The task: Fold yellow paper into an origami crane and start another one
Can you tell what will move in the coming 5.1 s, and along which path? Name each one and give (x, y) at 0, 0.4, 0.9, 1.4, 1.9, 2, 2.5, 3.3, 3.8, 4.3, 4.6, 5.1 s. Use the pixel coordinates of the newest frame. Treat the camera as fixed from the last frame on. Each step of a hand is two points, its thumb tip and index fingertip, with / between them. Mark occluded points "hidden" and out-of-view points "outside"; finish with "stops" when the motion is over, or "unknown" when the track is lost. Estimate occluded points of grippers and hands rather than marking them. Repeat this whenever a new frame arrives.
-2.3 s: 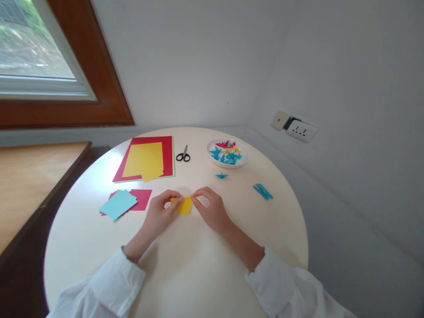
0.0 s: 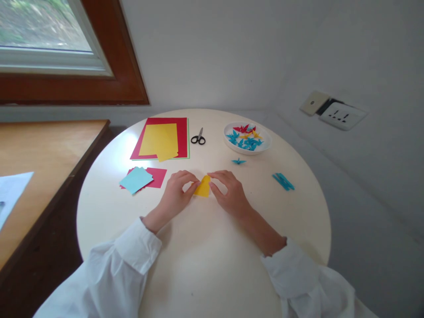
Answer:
small yellow origami paper: (203, 187) (205, 194) (204, 189) (202, 186) (202, 193) (201, 195) (201, 195) (207, 187) (203, 191) (206, 198) (201, 194) (202, 188)
left hand: (198, 182)/(199, 187) (201, 185)/(203, 190) (198, 182)/(200, 186) (195, 178)/(196, 183) (200, 184)/(203, 185) (200, 185)/(204, 188) (197, 186)/(197, 190) (192, 175)/(191, 174) (198, 181)/(199, 184) (203, 187)/(204, 190) (199, 182)/(199, 187) (195, 177)/(194, 182)
right hand: (212, 182)/(206, 177) (208, 185)/(205, 188) (216, 181)/(214, 183) (225, 172)/(223, 173) (210, 183)/(209, 187) (209, 184)/(208, 190) (210, 185)/(209, 191) (218, 178)/(218, 183) (213, 183)/(210, 182) (209, 188)/(208, 191) (213, 187)/(211, 190) (214, 180)/(214, 177)

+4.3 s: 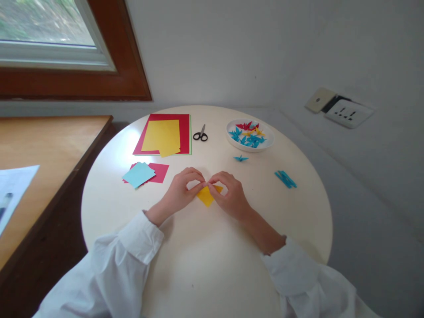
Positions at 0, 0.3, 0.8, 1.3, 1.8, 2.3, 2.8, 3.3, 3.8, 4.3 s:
small yellow origami paper: (208, 194) (203, 190) (203, 184) (201, 193) (205, 189) (206, 186) (208, 182) (209, 178) (204, 181) (207, 188)
left hand: (205, 183)/(206, 187) (201, 178)/(201, 183) (197, 173)/(196, 178) (202, 183)/(205, 186) (199, 180)/(201, 183) (197, 177)/(199, 180) (191, 173)/(191, 175) (201, 173)/(202, 179) (202, 175)/(204, 176) (204, 182)/(207, 170)
right hand: (211, 184)/(210, 187) (214, 183)/(213, 186) (216, 177)/(216, 173) (209, 183)/(210, 189) (215, 181)/(215, 186) (217, 179)/(217, 184) (220, 177)/(220, 183) (220, 172)/(217, 175) (213, 176)/(207, 179) (209, 180)/(206, 185)

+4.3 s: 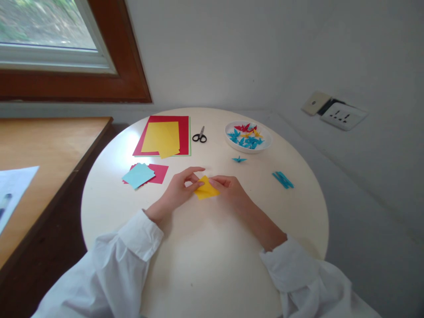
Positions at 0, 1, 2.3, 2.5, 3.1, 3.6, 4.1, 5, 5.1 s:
small yellow origami paper: (206, 188) (206, 194) (209, 204) (209, 204) (210, 202) (210, 202) (210, 201) (204, 186) (205, 186)
left hand: (202, 182)/(206, 171) (202, 185)/(206, 174) (200, 205)/(203, 205) (200, 204)/(203, 203) (199, 204)/(206, 203) (198, 204)/(205, 203) (197, 205)/(205, 204) (203, 178)/(201, 182) (203, 178)/(201, 180)
right hand: (208, 181)/(204, 185) (206, 188)/(204, 185) (210, 185)/(209, 188) (210, 184)/(210, 189) (209, 185)/(210, 188) (209, 184)/(210, 188) (210, 185)/(210, 189) (207, 181)/(208, 174) (207, 182)/(206, 177)

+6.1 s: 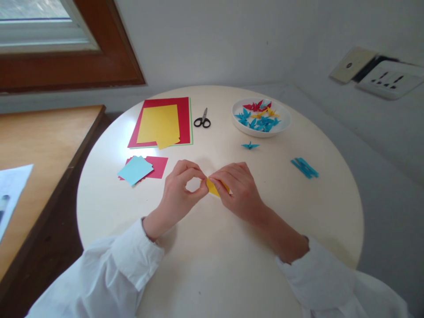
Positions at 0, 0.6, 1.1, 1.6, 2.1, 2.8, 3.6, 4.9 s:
small yellow origami paper: (216, 186) (216, 187) (218, 182) (217, 188) (216, 192) (214, 196) (215, 199) (213, 192)
left hand: (202, 179)/(205, 182) (204, 178)/(207, 181) (209, 175)/(207, 178) (213, 176)/(217, 175) (210, 184)/(212, 175) (204, 187)/(210, 187) (202, 193)/(209, 192) (206, 187)/(207, 179)
right hand: (214, 177)/(212, 184) (216, 176)/(213, 183) (221, 170)/(217, 174) (218, 172)/(213, 170) (217, 178)/(212, 176) (218, 180)/(215, 185) (215, 178)/(214, 182) (217, 174)/(218, 179)

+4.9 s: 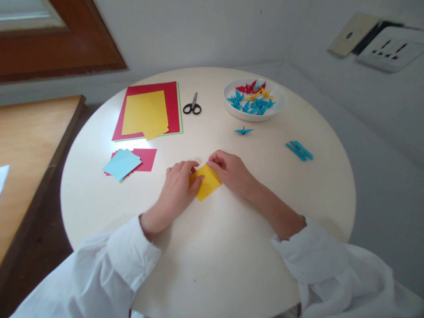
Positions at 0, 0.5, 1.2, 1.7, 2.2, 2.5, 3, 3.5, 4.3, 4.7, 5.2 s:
left hand: (199, 177)/(199, 168) (207, 174)/(205, 180) (209, 172)/(208, 178) (212, 172)/(208, 179) (211, 173)/(206, 179) (209, 171)/(206, 178) (207, 170)/(205, 177) (207, 169)/(205, 176) (209, 172)/(205, 181) stops

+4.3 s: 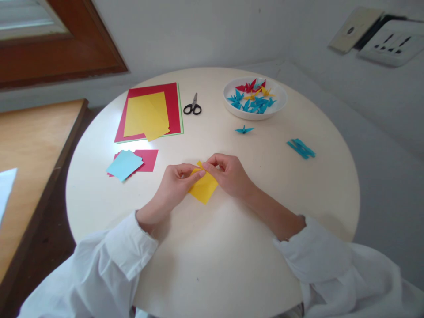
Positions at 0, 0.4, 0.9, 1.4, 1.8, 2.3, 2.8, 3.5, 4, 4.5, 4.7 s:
small yellow origami paper: (203, 183) (201, 181) (201, 181) (200, 182) (200, 181) (198, 179) stops

